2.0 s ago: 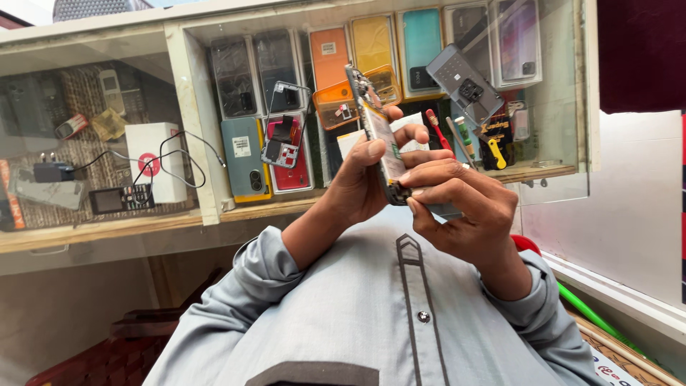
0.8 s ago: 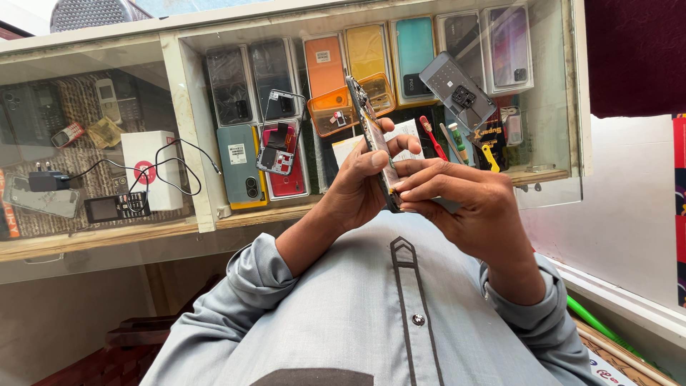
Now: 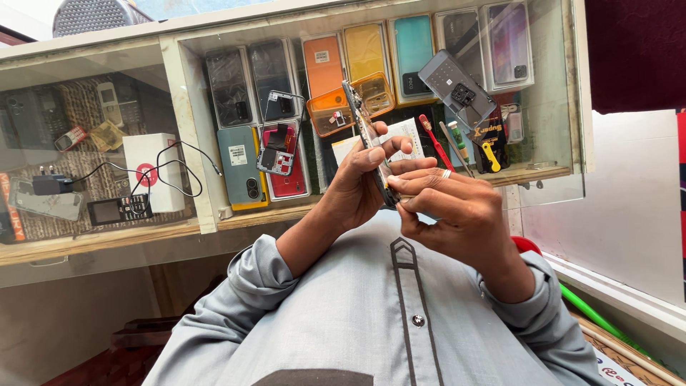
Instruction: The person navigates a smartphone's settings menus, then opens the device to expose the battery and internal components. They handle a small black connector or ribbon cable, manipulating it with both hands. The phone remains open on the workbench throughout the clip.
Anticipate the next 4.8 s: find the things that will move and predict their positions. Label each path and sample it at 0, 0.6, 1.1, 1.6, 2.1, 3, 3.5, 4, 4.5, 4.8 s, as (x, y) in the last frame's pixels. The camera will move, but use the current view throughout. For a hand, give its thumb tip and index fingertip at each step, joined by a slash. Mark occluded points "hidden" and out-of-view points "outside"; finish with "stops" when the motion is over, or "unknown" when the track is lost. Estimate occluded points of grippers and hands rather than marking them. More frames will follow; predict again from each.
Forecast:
opened smartphone with exposed battery: (370, 145) (373, 144) (375, 147) (370, 143) (361, 143) (341, 161) (360, 162) (378, 151) (367, 159) (370, 161)
small black phone component: (391, 197) (391, 188) (392, 189) (406, 177) (426, 173) (408, 172) (400, 171) (410, 168) hidden hidden
left hand: (377, 150)/(388, 124) (371, 140)/(391, 126) (370, 142)/(395, 128) (361, 144)/(393, 117) (347, 147)/(385, 115) (372, 187)/(349, 138) (389, 191)/(368, 141) (347, 160)/(348, 104) (339, 182)/(348, 112) (328, 160)/(345, 123)
right hand: (402, 202)/(411, 206) (396, 189)/(399, 165) (391, 187)/(387, 167) (410, 168)/(412, 147) (440, 156)/(432, 138) (412, 167)/(411, 161) (380, 207)/(370, 165) (394, 189)/(384, 162) (388, 198)/(397, 146) (401, 194)/(386, 166)

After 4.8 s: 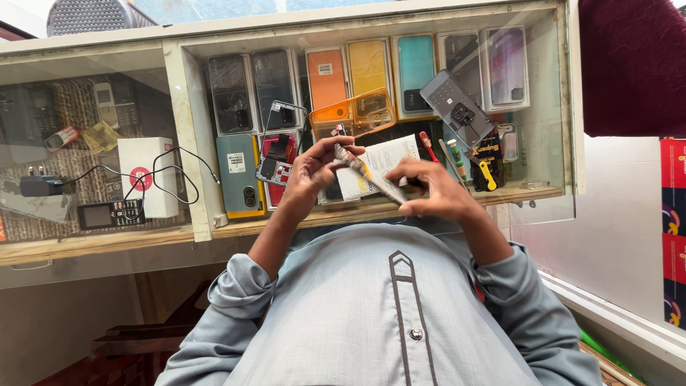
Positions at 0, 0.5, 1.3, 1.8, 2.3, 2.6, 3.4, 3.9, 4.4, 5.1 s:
opened smartphone with exposed battery: (373, 177) (383, 157) (373, 152) (378, 160) (388, 169) (387, 168) (388, 170) (387, 169) (386, 168) (384, 164)
small black phone component: hidden hidden hidden hidden hidden hidden (426, 148) (423, 172) hidden hidden
left hand: (332, 175)/(349, 138) (360, 170)/(358, 132) (349, 151)/(351, 121) (352, 153)/(358, 126) (363, 160)/(370, 132) (361, 159)/(369, 132) (366, 162)/(372, 134) (360, 157)/(370, 133) (355, 156)/(367, 131) (352, 153)/(365, 130)
right hand: (402, 211)/(387, 181) (422, 177)/(383, 175) (387, 193)/(383, 173) (413, 162)/(409, 147) (399, 140)/(407, 106) (416, 136)/(410, 122) (427, 122)/(411, 127) (420, 147)/(406, 147) (405, 164)/(393, 152) (404, 167)/(396, 154)

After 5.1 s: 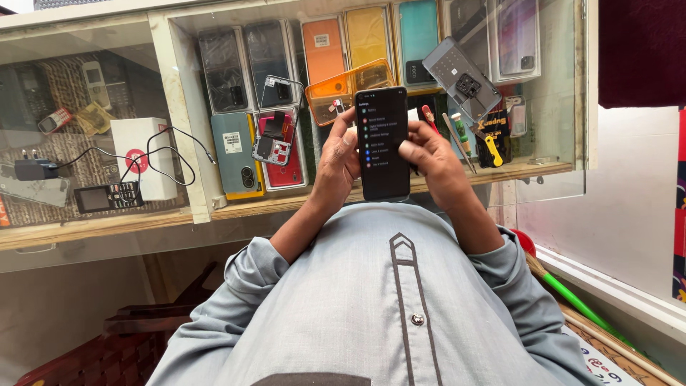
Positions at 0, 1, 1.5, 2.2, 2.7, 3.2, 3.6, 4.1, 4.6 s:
left hand: (348, 132)/(362, 108) (344, 132)/(358, 106) (345, 133)/(361, 106) (343, 133)/(363, 106) (344, 132)/(365, 107) (345, 133)/(364, 108) (345, 132)/(365, 107) (344, 131)/(366, 108) (335, 128)/(355, 103)
right hand: (404, 147)/(395, 132) (408, 150)/(392, 142) (420, 136)/(403, 138) (418, 139)/(405, 140) (416, 138)/(405, 139) (416, 138)/(403, 141) (417, 137)/(403, 141) (418, 135)/(402, 141) (394, 177)/(388, 150)

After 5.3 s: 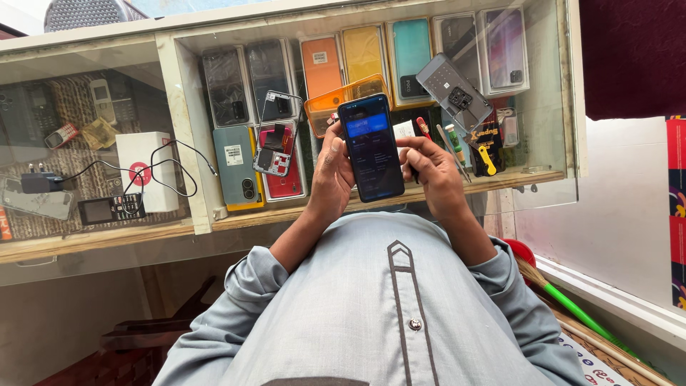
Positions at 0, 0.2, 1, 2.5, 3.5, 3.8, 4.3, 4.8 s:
opened smartphone with exposed battery: (371, 148) (371, 151) (367, 163) (369, 163) (361, 147) (370, 152) (372, 161) (371, 154)
small black phone component: (414, 172) (413, 169) (389, 174) (389, 173) hidden hidden hidden hidden
left hand: (335, 139)/(351, 117) (339, 140)/(353, 120) (381, 176)/(361, 125) (380, 174)/(360, 127) (312, 133)/(335, 109) (350, 178)/(330, 134) (353, 194)/(339, 144) (360, 181)/(338, 136)
right hand: (409, 154)/(397, 143) (409, 147)/(397, 145) (390, 161)/(386, 161) (389, 159)/(386, 163) (376, 182)/(383, 134) (399, 174)/(388, 130) (386, 168)/(389, 132) (398, 151)/(403, 129)

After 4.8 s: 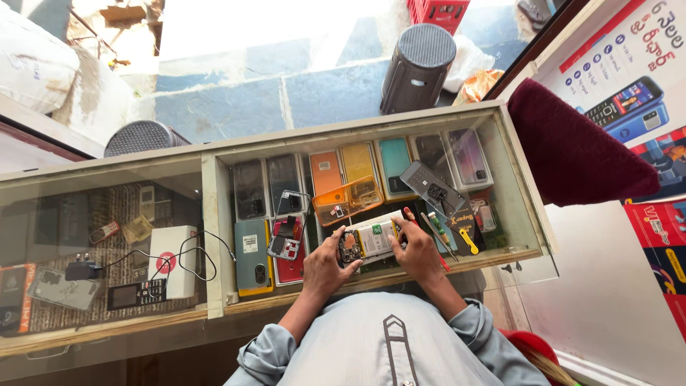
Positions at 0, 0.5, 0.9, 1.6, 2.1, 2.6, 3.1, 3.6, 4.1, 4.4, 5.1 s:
small black phone component: hidden hidden hidden (407, 226) (407, 233) (409, 257) (412, 268) (404, 259) stops
left hand: (362, 265)/(341, 227) (346, 252)/(311, 227) (359, 252)/(330, 220) (363, 256)/(349, 218) (373, 252)/(368, 235) (398, 268)/(400, 273) (399, 276)/(402, 281) (390, 261)/(398, 264) (391, 264)/(397, 272) (392, 265)/(396, 279) (376, 265)/(371, 254)
right hand: (393, 238)/(395, 218) (449, 226)/(455, 224) (419, 217)/(411, 199) (405, 230)/(406, 221) (406, 233)/(409, 215) (425, 250)/(416, 237) (437, 262)/(423, 245) (417, 265)/(413, 248) (416, 265)/(409, 251) (416, 266)/(409, 252) (425, 264)/(418, 252)

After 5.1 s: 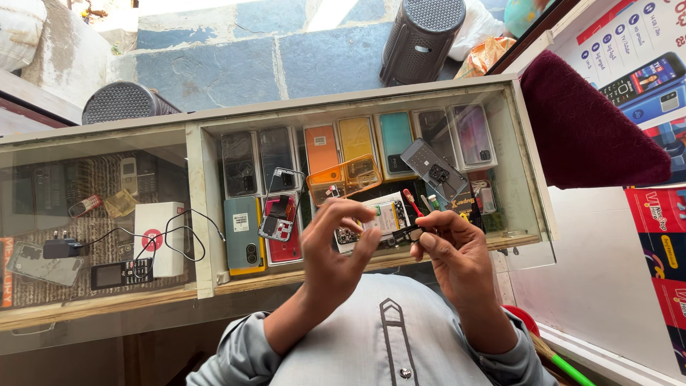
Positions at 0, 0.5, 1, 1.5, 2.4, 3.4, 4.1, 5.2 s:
small black phone component: (405, 235) (403, 240) (404, 238) (403, 231) (405, 233) (391, 227) (386, 226) (398, 232)
yellow pry tool: (468, 215) (468, 215) (468, 215) (468, 215) (468, 215) (468, 215) (468, 215) (482, 237)
left hand: (379, 232)/(374, 220) (367, 338)/(363, 317) (378, 358)/(379, 335) (398, 323)/(400, 300) (399, 235)/(404, 236) (383, 229)/(385, 233) (377, 229)/(376, 235) (389, 232)/(391, 240)
right hand: (429, 236)/(422, 223) (425, 242)/(418, 229) (425, 239)/(418, 227) (423, 236)/(417, 222) (424, 235)/(419, 219) (428, 236)/(421, 234) (464, 235)/(463, 235) (482, 209)/(485, 201)

